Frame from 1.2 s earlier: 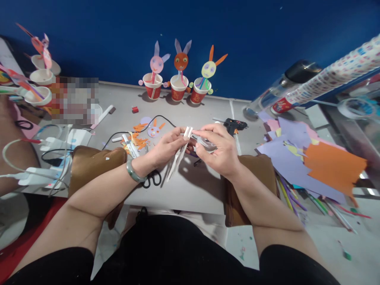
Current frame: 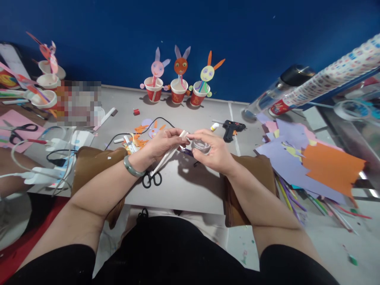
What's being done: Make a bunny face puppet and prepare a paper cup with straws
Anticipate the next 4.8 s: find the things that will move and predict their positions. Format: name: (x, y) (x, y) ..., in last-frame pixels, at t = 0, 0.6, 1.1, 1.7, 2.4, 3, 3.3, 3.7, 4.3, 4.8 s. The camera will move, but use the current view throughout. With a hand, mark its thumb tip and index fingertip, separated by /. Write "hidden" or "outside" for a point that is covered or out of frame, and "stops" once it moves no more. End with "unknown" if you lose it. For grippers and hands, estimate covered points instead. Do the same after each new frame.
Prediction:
white paper straws: (169, 154) (169, 162) (165, 157) (165, 152) (174, 158) (177, 161) (180, 163) (182, 164) (174, 155) (167, 157)
white tape roll: (201, 146) (191, 142) (181, 136) (183, 127) (189, 131) (192, 133) (193, 134) (193, 134) (185, 127) (187, 130)
dark thread snips: (189, 153) (189, 153) (186, 151) (211, 131) (186, 149) (188, 150) (188, 148) (189, 147) (189, 145) (185, 167)
left hand: (190, 139)/(187, 137) (185, 136)/(182, 139) (178, 125)/(173, 129) (172, 123)/(167, 126) (177, 127)/(175, 132) (181, 129)/(173, 136) (182, 131)/(174, 137) (181, 133)/(176, 136) (173, 125)/(169, 129) (178, 126)/(172, 130)
right hand: (194, 148)/(184, 137) (188, 145)/(186, 133) (192, 156)/(190, 152) (205, 132)/(205, 137) (184, 137)/(181, 152) (187, 136)/(182, 155) (188, 135)/(185, 153) (188, 135)/(186, 153) (188, 139)/(189, 153) (191, 143)/(195, 144)

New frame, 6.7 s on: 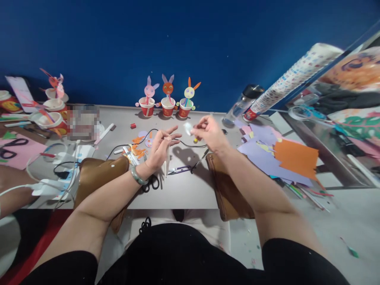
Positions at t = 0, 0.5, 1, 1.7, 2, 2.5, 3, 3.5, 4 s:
white tape roll: (188, 128) (181, 108) (115, 112) (223, 145) (196, 151) (187, 157) stops
right hand: (192, 126)/(203, 123) (179, 113)/(188, 108) (122, 117)/(122, 112) (227, 146)/(228, 145) (200, 154)/(201, 156) (197, 132)/(204, 133) (164, 146)/(170, 148) (168, 147)/(172, 151) (167, 153)/(173, 155)

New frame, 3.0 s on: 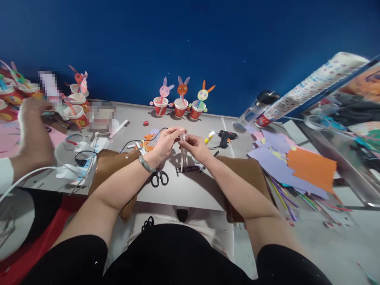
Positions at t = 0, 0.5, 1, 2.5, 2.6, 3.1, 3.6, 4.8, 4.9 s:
white paper straws: (183, 152) (184, 152) (182, 151) (182, 139) (184, 140) (192, 150) (191, 149) (192, 146) (192, 146)
left hand: (186, 128)/(184, 132) (187, 131)/(186, 137) (184, 128)/(183, 135) (189, 136)/(187, 135) (190, 138)/(188, 138) (197, 151)/(196, 151) (195, 149)/(191, 152) (199, 151)/(190, 153) (198, 152)/(191, 153)
right hand: (177, 143)/(182, 147) (181, 145)/(183, 150) (179, 150)/(184, 153) (183, 143)/(184, 146) (188, 137)/(187, 140) (197, 132)/(196, 135) (194, 134)/(194, 136) (195, 131)/(194, 123) (195, 133)/(195, 122)

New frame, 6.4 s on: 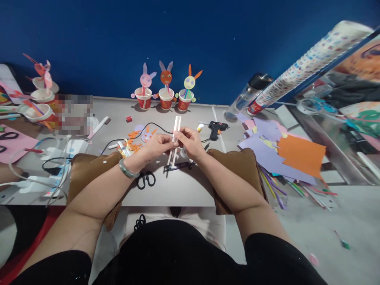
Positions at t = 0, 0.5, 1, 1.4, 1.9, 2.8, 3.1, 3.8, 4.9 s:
white paper straws: (175, 141) (168, 152) (169, 157) (170, 158) (171, 158) (171, 175) (168, 177) (165, 173) (166, 175)
dark thread snips: (179, 166) (179, 166) (179, 166) (179, 166) (179, 166) (179, 166) (179, 166) (179, 166) (171, 167)
red paper cup: hidden hidden (352, 25) (355, 23) outside (190, 92) (162, 131) (183, 134) (164, 128)
left hand: (183, 145)/(176, 149) (169, 153)/(169, 133) (169, 159)/(174, 141) (170, 159)/(177, 144) (171, 161)/(178, 146) (168, 180)/(174, 175) (166, 181)/(172, 177) (172, 162)/(175, 160) (172, 136)/(169, 121)
right hand: (173, 131)/(174, 135) (243, 80)/(248, 74) unknown

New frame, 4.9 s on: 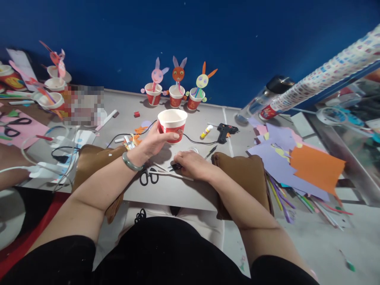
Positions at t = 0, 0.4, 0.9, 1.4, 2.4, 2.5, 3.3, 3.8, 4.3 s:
dark thread snips: (176, 166) (176, 159) (189, 145) (194, 148) (209, 138) (208, 140) (208, 143) (211, 140) (190, 146)
red paper cup: (173, 126) (169, 122) (172, 125) (180, 136) (184, 137) (186, 141) (188, 137) (186, 135) (169, 121)
left hand: (181, 135)/(179, 119) (181, 135)/(171, 107) (178, 133)/(175, 117) (180, 149)/(182, 125) (179, 145)/(184, 127) (182, 148)/(188, 131) (188, 150)/(178, 119) (190, 151)/(178, 114) (168, 110)/(176, 119)
right hand: (180, 167)/(175, 164) (181, 162)/(178, 163) (189, 143)/(186, 146) (183, 151)/(189, 151) (194, 132)/(196, 136) (193, 133)/(198, 142) (193, 136)/(192, 129) (195, 134)/(191, 127) (187, 141)/(182, 150)

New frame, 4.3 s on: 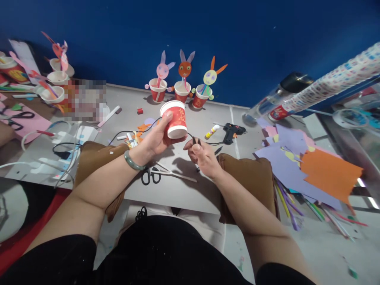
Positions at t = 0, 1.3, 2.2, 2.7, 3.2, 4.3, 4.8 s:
dark thread snips: (195, 147) (184, 147) (183, 148) (184, 148) (183, 148) (185, 146) (183, 149)
red paper cup: (174, 120) (176, 126) (176, 127) (176, 128) (176, 129) (174, 125) (173, 124)
left hand: (173, 108)/(181, 118) (176, 115)/(183, 124) (175, 117)/(182, 124) (176, 116)/(182, 124) (175, 118)/(182, 125) (180, 119)/(178, 127) (181, 121)/(176, 124)
right hand: (192, 142)/(186, 150) (179, 143)/(182, 153) stops

